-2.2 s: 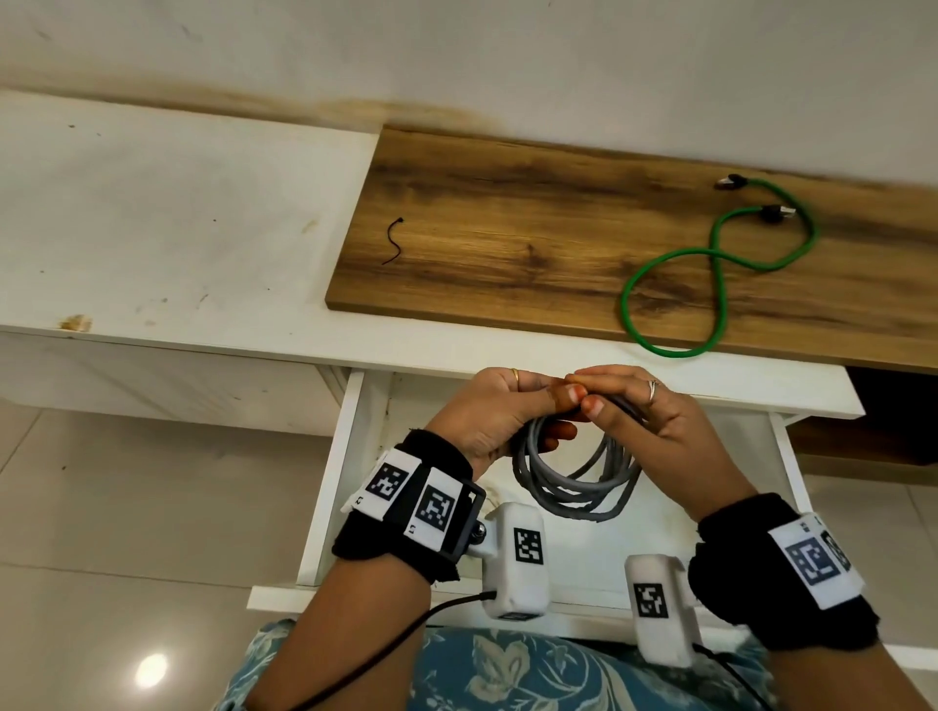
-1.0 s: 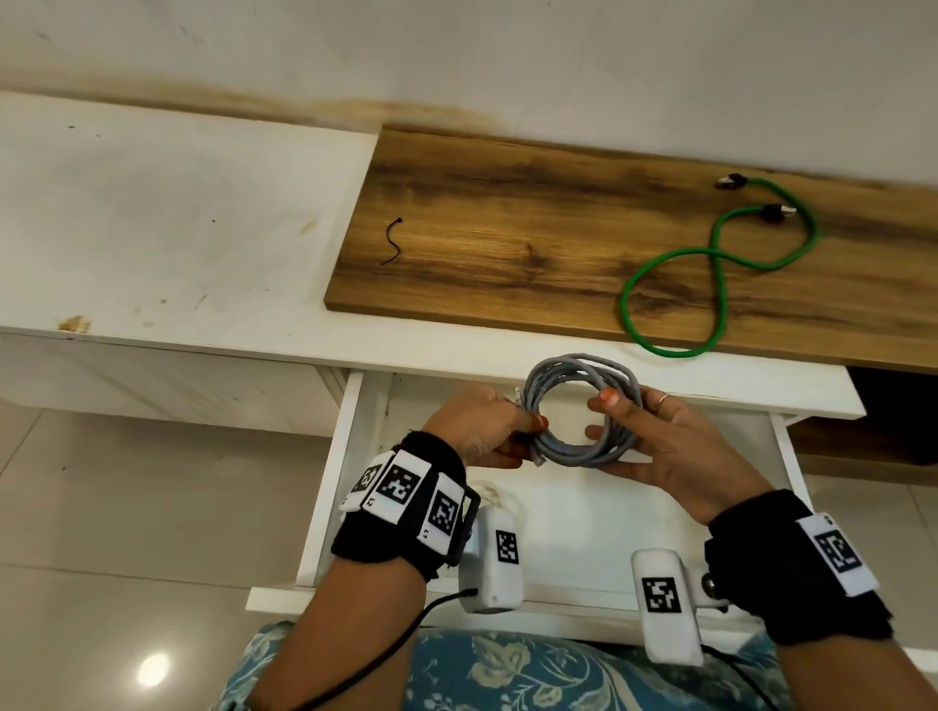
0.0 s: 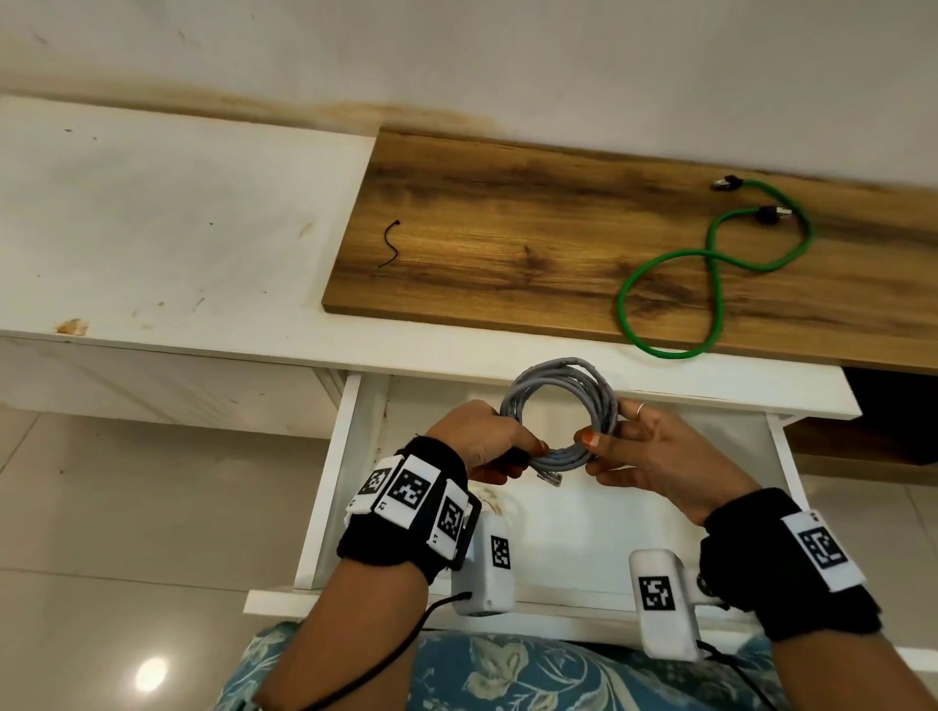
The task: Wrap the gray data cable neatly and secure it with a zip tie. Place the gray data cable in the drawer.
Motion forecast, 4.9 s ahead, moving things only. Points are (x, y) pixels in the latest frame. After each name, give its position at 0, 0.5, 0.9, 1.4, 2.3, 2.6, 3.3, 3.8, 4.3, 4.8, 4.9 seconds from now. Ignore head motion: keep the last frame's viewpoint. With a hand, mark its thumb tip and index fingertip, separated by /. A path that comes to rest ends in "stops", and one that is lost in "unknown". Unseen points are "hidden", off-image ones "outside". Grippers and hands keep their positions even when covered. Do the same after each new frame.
gray coiled data cable: (558, 416) (555, 414) (570, 423) (641, 459) (580, 469) (618, 540) stops
green ethernet cable: (711, 257) (711, 257) (711, 257) (711, 257) (711, 257) (711, 257) (711, 257) (710, 282) (637, 389) (622, 385) (623, 375)
left hand: (546, 444)/(534, 450) (548, 439)/(537, 448) (559, 438)/(537, 454) (542, 453)/(521, 458) (457, 431)/(447, 443) (461, 430)/(449, 443) (471, 422)/(453, 439) (506, 403)/(493, 405) (571, 372)/(576, 379) (548, 424)/(533, 419) (545, 409)/(553, 417)
right hand: (583, 437)/(577, 413) (583, 432)/(578, 416) (589, 435)/(582, 423) (606, 455)/(596, 444) (581, 519)/(585, 501) (608, 538)/(584, 500) (602, 411)/(611, 413) (621, 393)/(624, 381) (543, 566)/(539, 554) (536, 578)/(517, 553) (540, 558)/(521, 547)

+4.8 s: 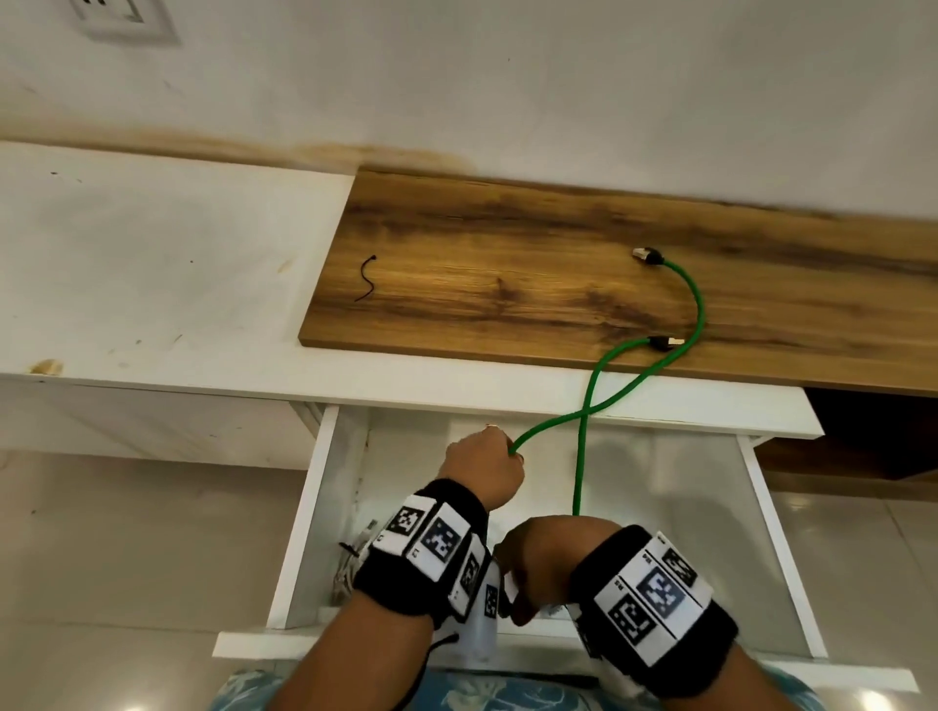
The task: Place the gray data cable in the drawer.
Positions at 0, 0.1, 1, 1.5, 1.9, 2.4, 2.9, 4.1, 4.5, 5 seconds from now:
green ethernet cable: (588, 412) (588, 403) (609, 430) (570, 440) (504, 376) (526, 401) (520, 408) (491, 421) (507, 459) (486, 402)
left hand: (521, 451)/(507, 446) (517, 436)/(525, 444) (533, 414)/(502, 386) (457, 325)/(503, 368) (290, 301)/(324, 267) (489, 359)/(526, 352) (489, 350)/(534, 372) (503, 357)/(519, 341) (543, 409)/(553, 441) (454, 337)/(520, 349)
right hand: (510, 609)/(493, 583) (514, 588)/(495, 577) (673, 340)/(640, 328) (588, 378)/(577, 380) (561, 423)/(553, 404) (559, 383)/(528, 369) (567, 351)/(551, 322) (499, 482)/(513, 468) (564, 430)/(557, 415) (560, 407)/(537, 411)

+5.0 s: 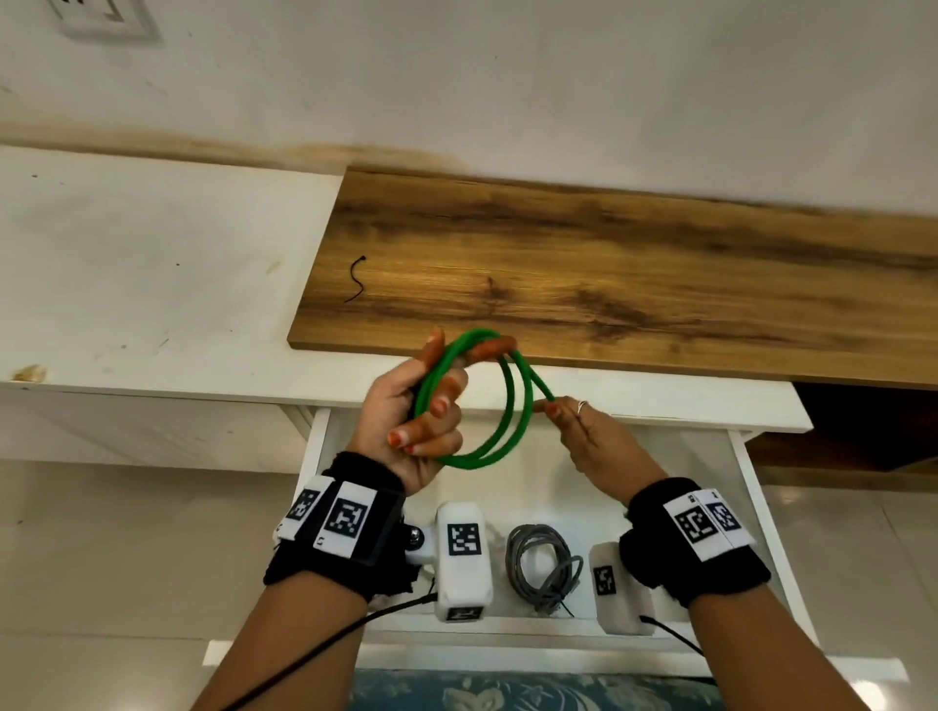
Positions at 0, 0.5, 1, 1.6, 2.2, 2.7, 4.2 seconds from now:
green ethernet cable: (476, 400) (397, 371) (489, 436) (520, 483) (521, 453) (514, 463) (491, 413)
left hand: (443, 335)/(509, 347) (346, 311)/(381, 308) (512, 366)/(529, 392) (524, 396)/(551, 446) (512, 372)/(530, 407) (514, 385)/(516, 420) (461, 336)/(497, 372)
right hand: (551, 405)/(529, 409) (494, 464)/(472, 435) (499, 453)/(500, 436) (520, 419)/(508, 408) (534, 388)/(517, 390) (534, 403)/(517, 393) (544, 382)/(520, 372)

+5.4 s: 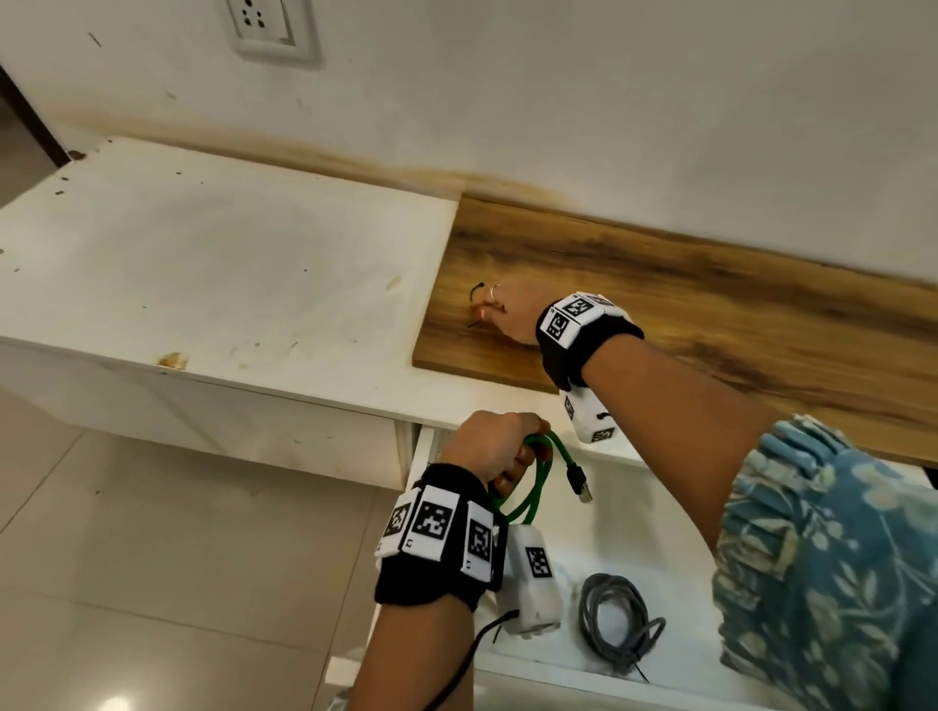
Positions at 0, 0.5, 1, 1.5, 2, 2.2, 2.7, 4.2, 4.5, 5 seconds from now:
green ethernet cable: (538, 472) (534, 470) (571, 466) (630, 479) (643, 466) (659, 467) (699, 469) (692, 487) (674, 489) (668, 475)
black zip tie: (475, 292) (544, 326) (650, 377) (698, 472) (742, 510) (763, 528) (751, 539) (768, 433) (750, 437) (735, 414)
left hand: (549, 426)/(550, 457) (543, 422)/(547, 453) (591, 426)/(579, 434) (676, 454)/(639, 450) (671, 458)/(655, 452) (689, 459)/(674, 452) (659, 446)/(680, 447) (711, 436)/(701, 433) (692, 437)/(690, 439) (665, 419)/(668, 421)
right hand: (481, 306)/(475, 302) (528, 337)/(526, 324) (648, 400)/(637, 385) (679, 497)/(671, 475) (675, 475)/(661, 475) (684, 472)/(676, 473) (675, 482)/(672, 484) (697, 459)/(684, 445) (685, 468)/(701, 460) (701, 458)/(683, 427)

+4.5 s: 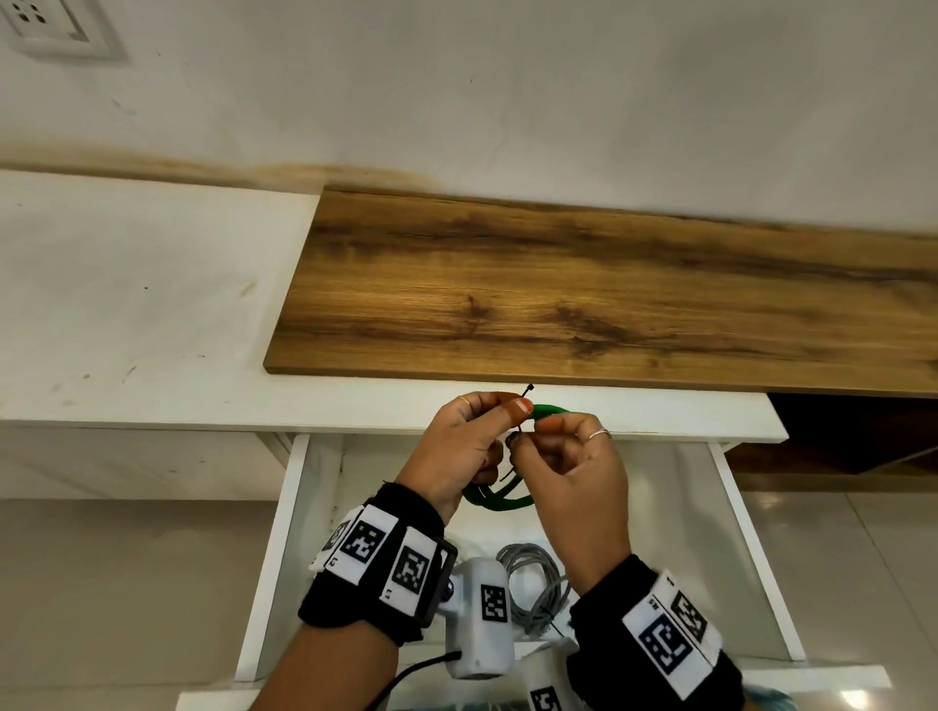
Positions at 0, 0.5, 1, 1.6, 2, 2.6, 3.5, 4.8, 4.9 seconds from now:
green ethernet cable: (513, 457) (500, 445) (516, 457) (520, 460) (525, 456) (525, 448) (526, 451) (517, 480) (518, 486)
black zip tie: (523, 399) (504, 378) (539, 389) (546, 390) (547, 389) (543, 393) (546, 396) (544, 428) (552, 435)
left hand: (524, 404)/(525, 405) (497, 391)/(501, 391) (514, 394)/(522, 394) (522, 397)/(529, 396) (525, 399)/(528, 392) (530, 399)/(529, 386) (538, 406)/(536, 392) (538, 425)/(539, 416) (548, 445)/(547, 429)
right hand: (518, 435)/(530, 425) (521, 424)/(507, 396) (554, 404)/(530, 397) (557, 400)/(538, 386) (560, 397)/(560, 385) (555, 404)/(552, 400) (557, 406)/(550, 398) (549, 414)/(545, 409) (553, 408)/(551, 406)

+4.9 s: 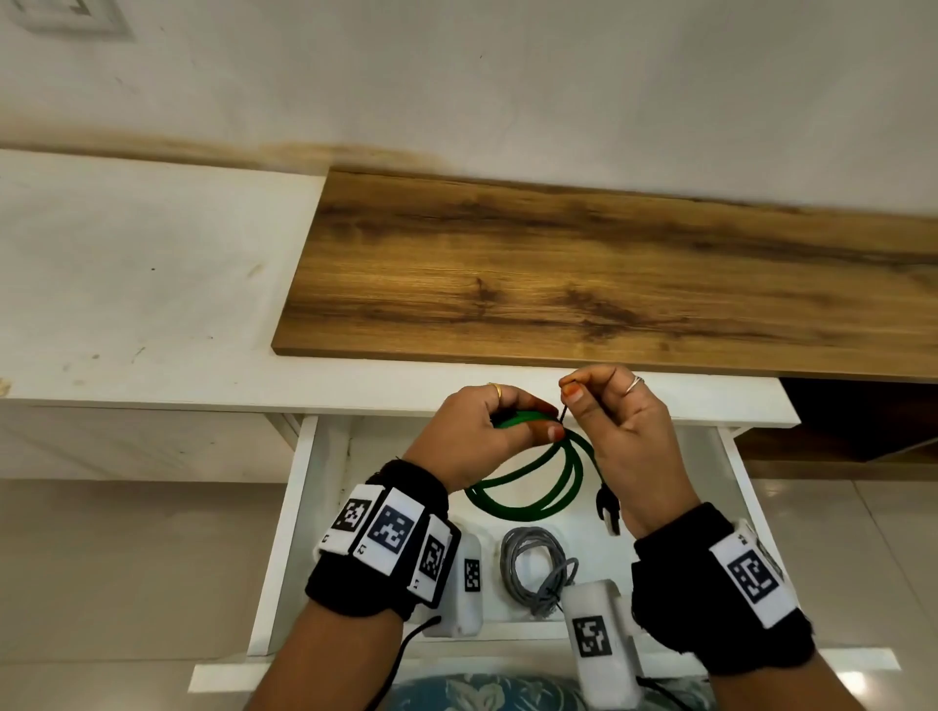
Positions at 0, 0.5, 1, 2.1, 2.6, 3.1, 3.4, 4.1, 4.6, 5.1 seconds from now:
green ethernet cable: (528, 466) (531, 482) (529, 467) (538, 451) (531, 400) (568, 443) (598, 493) (629, 573) stops
black zip tie: (563, 415) (562, 421) (562, 423) (563, 411) (489, 328) (520, 432) (554, 521) (638, 609) (645, 611) (645, 611)
left hand: (559, 425)/(558, 410) (562, 453)/(556, 435) (557, 444)/(553, 430) (555, 427)/(559, 408) (507, 357)/(512, 358) (525, 440)/(525, 427) (487, 469)/(482, 468) (406, 458)/(395, 473) (390, 448)/(373, 462) (321, 401)/(312, 400)
right hand: (564, 388)/(563, 385) (568, 386)/(566, 387) (569, 395)/(565, 392) (575, 396)/(561, 390) (555, 429)/(535, 416) (592, 428)/(580, 425) (613, 463)/(606, 470) (641, 532)/(633, 541) (634, 541)/(607, 522) (682, 498)/(662, 474)

